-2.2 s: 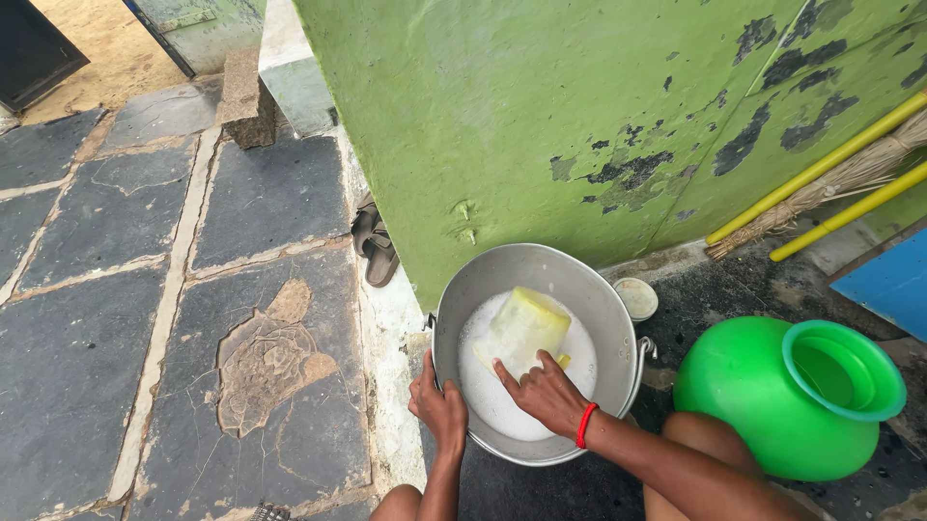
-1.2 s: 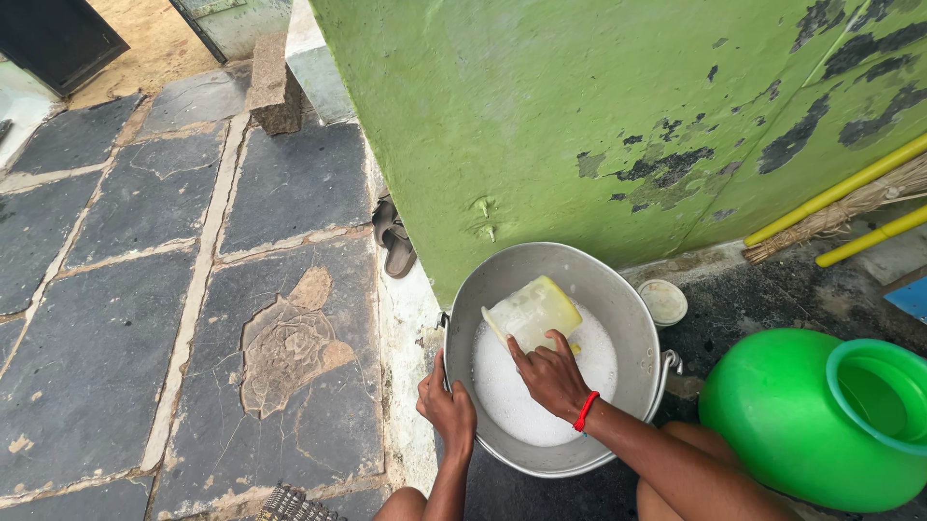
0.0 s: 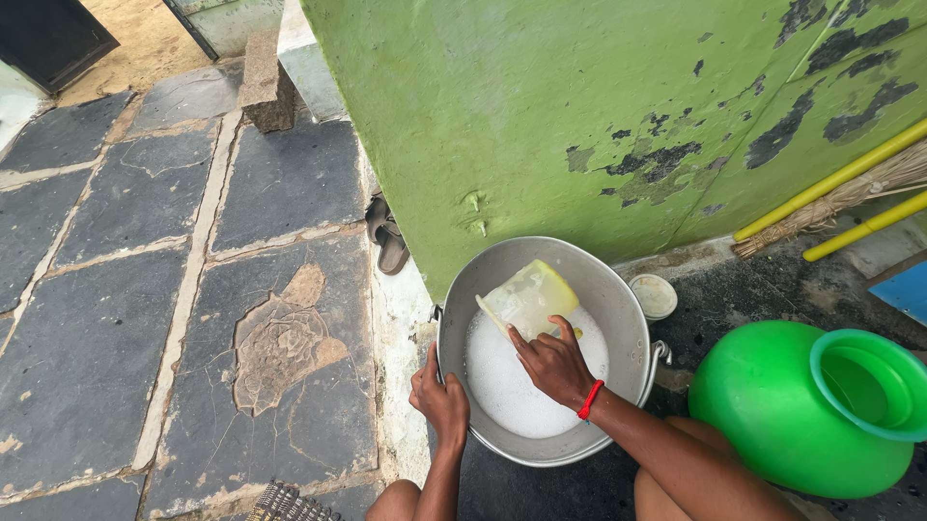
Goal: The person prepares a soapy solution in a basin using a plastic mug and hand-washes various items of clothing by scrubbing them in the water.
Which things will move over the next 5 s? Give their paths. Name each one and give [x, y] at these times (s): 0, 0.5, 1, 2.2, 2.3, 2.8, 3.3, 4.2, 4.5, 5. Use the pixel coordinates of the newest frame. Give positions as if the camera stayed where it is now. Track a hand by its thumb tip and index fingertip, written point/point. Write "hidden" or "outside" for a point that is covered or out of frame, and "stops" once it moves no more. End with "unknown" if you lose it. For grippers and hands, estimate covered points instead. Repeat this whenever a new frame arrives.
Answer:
translucent yellow plastic mug: [529, 301] [535, 296] [537, 295] [536, 295] [536, 296] [537, 297] [539, 298] [534, 294] [525, 296] [498, 314]
right hand: [522, 352]/[509, 326] [529, 350]/[517, 321] [530, 350]/[517, 319] [531, 351]/[517, 322] [531, 349]/[516, 323] [529, 351]/[516, 322] [527, 352]/[519, 320] [531, 346]/[515, 325] [529, 349]/[507, 331] [514, 364]/[487, 351]

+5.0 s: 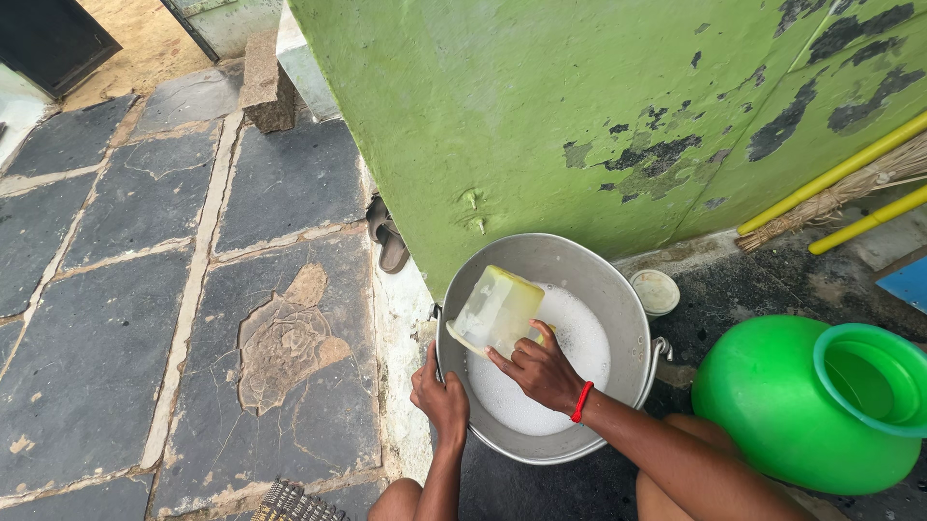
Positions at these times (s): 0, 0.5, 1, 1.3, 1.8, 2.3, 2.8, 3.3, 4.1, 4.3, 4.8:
translucent yellow plastic mug: [497, 311] [492, 310] [499, 311] [498, 302] [486, 298] [479, 310] [497, 287] stops
right hand: [513, 361]/[487, 348] [509, 366]/[483, 355] [504, 369]/[492, 355] [520, 352]/[513, 342] [535, 331]/[531, 328] [530, 336]/[529, 340] [537, 326]/[541, 328] [531, 329]/[536, 335] stops

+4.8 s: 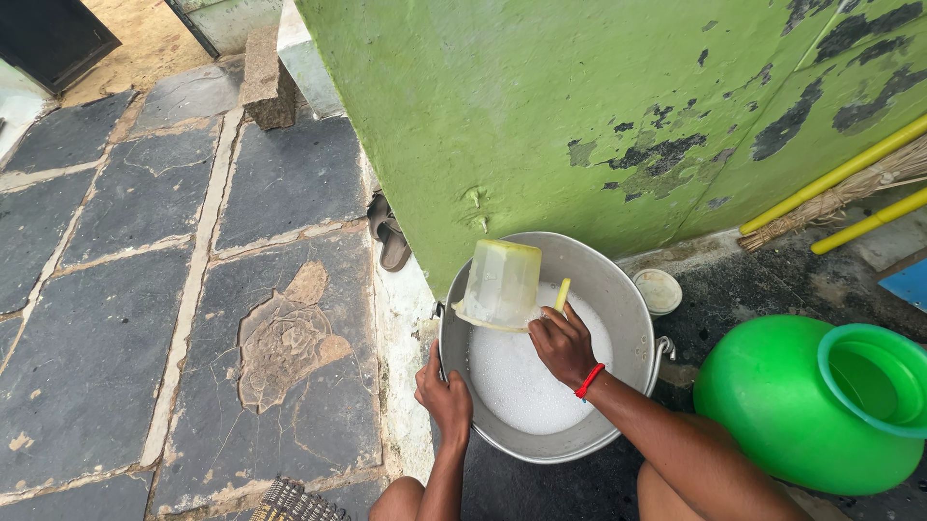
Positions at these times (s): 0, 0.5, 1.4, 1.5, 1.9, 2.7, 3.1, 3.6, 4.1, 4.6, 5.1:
right hand: [534, 327]/[536, 327] [532, 328]/[536, 324] [530, 329]/[534, 322] [531, 328]/[534, 322] [530, 328]/[532, 319] [527, 333]/[528, 321] [528, 329]/[530, 318] [527, 333]/[527, 320] [527, 337]/[528, 324] [526, 341]/[526, 329] [526, 345]/[526, 333]

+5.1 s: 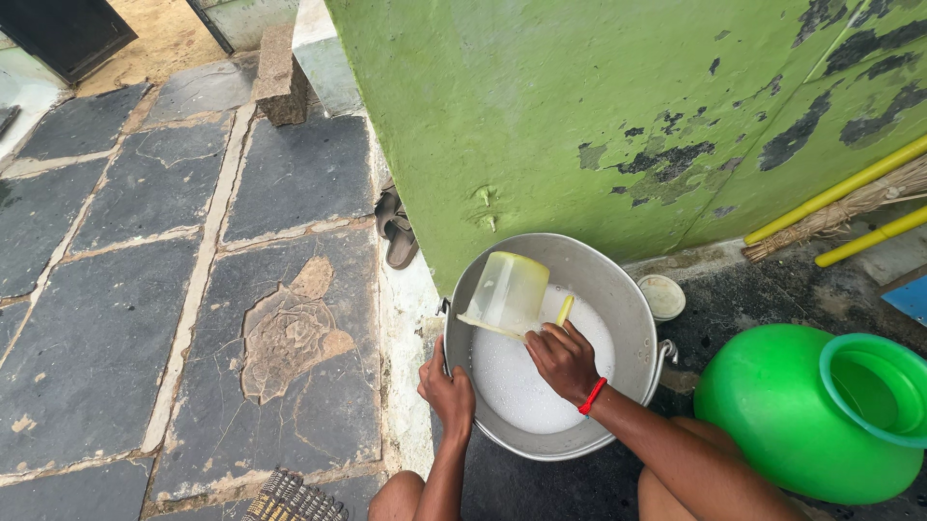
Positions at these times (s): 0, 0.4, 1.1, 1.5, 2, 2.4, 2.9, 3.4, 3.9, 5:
translucent yellow plastic mug: [508, 294] [506, 298] [501, 296] [507, 290] [515, 282] [509, 280] [507, 287] [513, 289] [506, 300] [520, 329]
right hand: [530, 346]/[530, 334] [529, 350]/[528, 339] [528, 349]/[529, 337] [530, 341]/[530, 329] [530, 332]/[533, 320] [528, 332]/[532, 321] [528, 340]/[533, 330] [531, 336]/[532, 325] [530, 343]/[530, 333] [570, 344]/[570, 346]

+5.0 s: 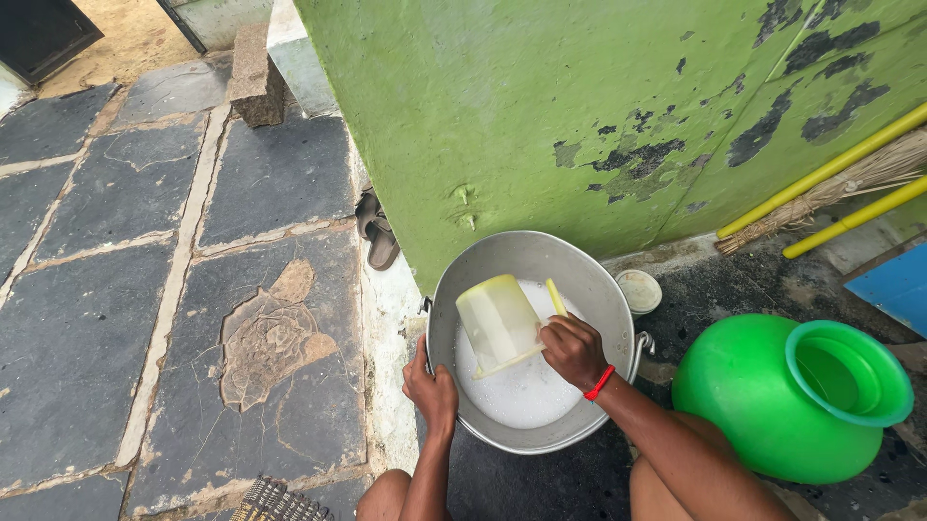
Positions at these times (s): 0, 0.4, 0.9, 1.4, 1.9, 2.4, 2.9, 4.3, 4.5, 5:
translucent yellow plastic mug: [500, 323] [533, 304] [516, 295] [518, 293] [507, 312] [507, 309] [511, 321] [662, 275] [657, 275] [651, 276]
left hand: [439, 371]/[423, 337] [440, 373]/[423, 338] [438, 372]/[422, 337] [444, 372]/[425, 339] [483, 370]/[470, 334] [489, 363]/[486, 348] [480, 349]/[474, 335] [491, 370]/[454, 335] stops
right hand: [549, 336]/[549, 337] [571, 320]/[581, 318] [564, 311]/[567, 315] [563, 312]/[565, 313] [554, 324]/[555, 323] [554, 318]/[564, 318] [545, 317]/[551, 300] [695, 280]/[696, 289] [685, 280]/[688, 288] [679, 268]/[704, 272]

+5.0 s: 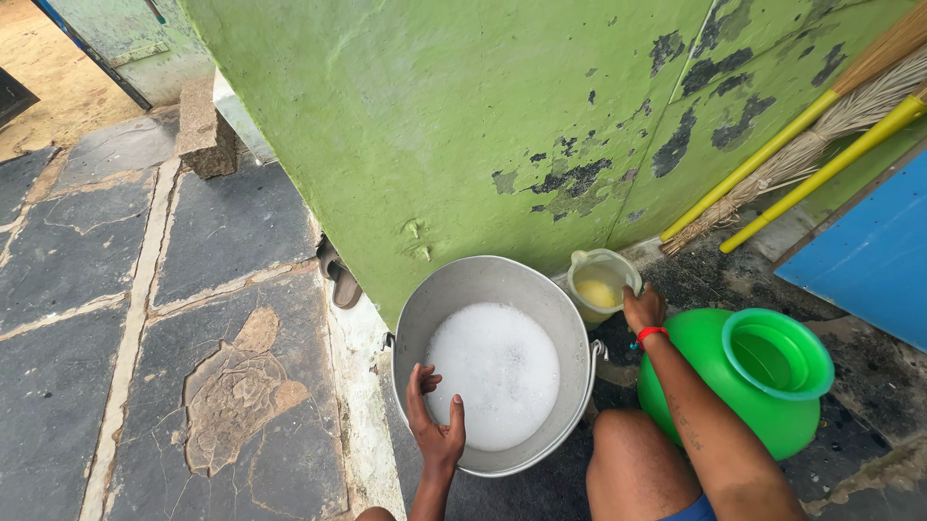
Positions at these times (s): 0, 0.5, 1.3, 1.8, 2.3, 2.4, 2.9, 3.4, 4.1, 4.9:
left hand: [456, 396]/[417, 364] [464, 398]/[433, 367] outside/[569, 480] outside unknown
right hand: [625, 276]/[648, 277] [625, 266]/[634, 250] outside outside unknown

